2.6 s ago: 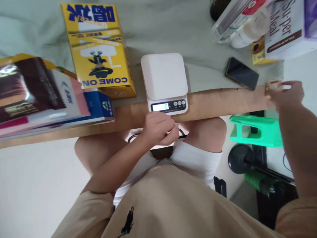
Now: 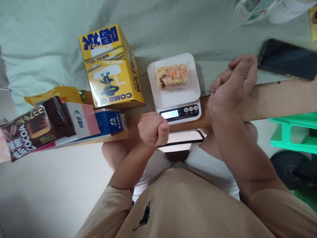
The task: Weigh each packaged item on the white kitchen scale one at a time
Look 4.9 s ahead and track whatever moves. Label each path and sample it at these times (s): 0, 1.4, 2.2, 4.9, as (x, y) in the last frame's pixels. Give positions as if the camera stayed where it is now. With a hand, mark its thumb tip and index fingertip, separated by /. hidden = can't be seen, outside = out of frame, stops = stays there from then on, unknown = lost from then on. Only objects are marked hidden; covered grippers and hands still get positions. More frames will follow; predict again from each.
pastry in clear wrapper: (172, 76) (161, 56) (96, 85) (96, 85)
left hand: (167, 126)/(164, 131) (165, 133)/(172, 137) (168, 129)/(172, 131) unknown
right hand: (258, 51)/(231, 71) (157, 80)/(149, 42) (116, 110)/(80, 80) unknown

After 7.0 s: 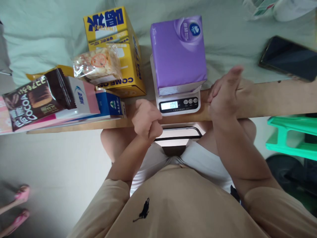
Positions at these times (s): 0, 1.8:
left hand: (154, 117)/(161, 121) (168, 117)/(156, 72)
right hand: (249, 55)/(215, 93) (197, 97)/(205, 58)

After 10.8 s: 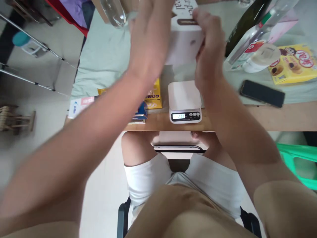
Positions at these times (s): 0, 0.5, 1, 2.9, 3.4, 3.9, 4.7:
white Super Meal box: (182, 30) (143, 49) (143, 49) (145, 54) stops
yellow cream puff box: (293, 64) (293, 64) (293, 64) hidden (281, 45) (189, 89) (188, 88)
left hand: (168, 25)/(180, 34) (114, 25)/(124, 37) unknown

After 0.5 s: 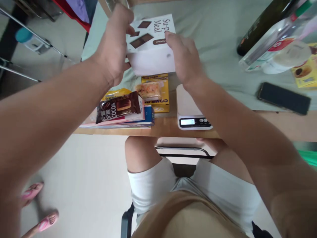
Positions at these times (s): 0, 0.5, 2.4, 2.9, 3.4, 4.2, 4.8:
white Super Meal box: (151, 45) (153, 46) (154, 52) stops
yellow cream puff box: (306, 67) (306, 67) hidden outside (202, 93) (200, 91) (200, 91)

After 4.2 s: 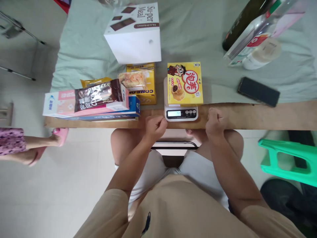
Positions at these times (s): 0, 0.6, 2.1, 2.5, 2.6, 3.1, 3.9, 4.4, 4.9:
yellow cream puff box: (185, 83) (185, 83) outside outside outside (126, 2) stops
right hand: (210, 107)/(214, 121) (206, 109)/(211, 122) outside outside outside (185, 36)/(188, 18) (221, 118)/(206, 106) (291, 57)/(289, 52) (281, 46)/(268, 47)

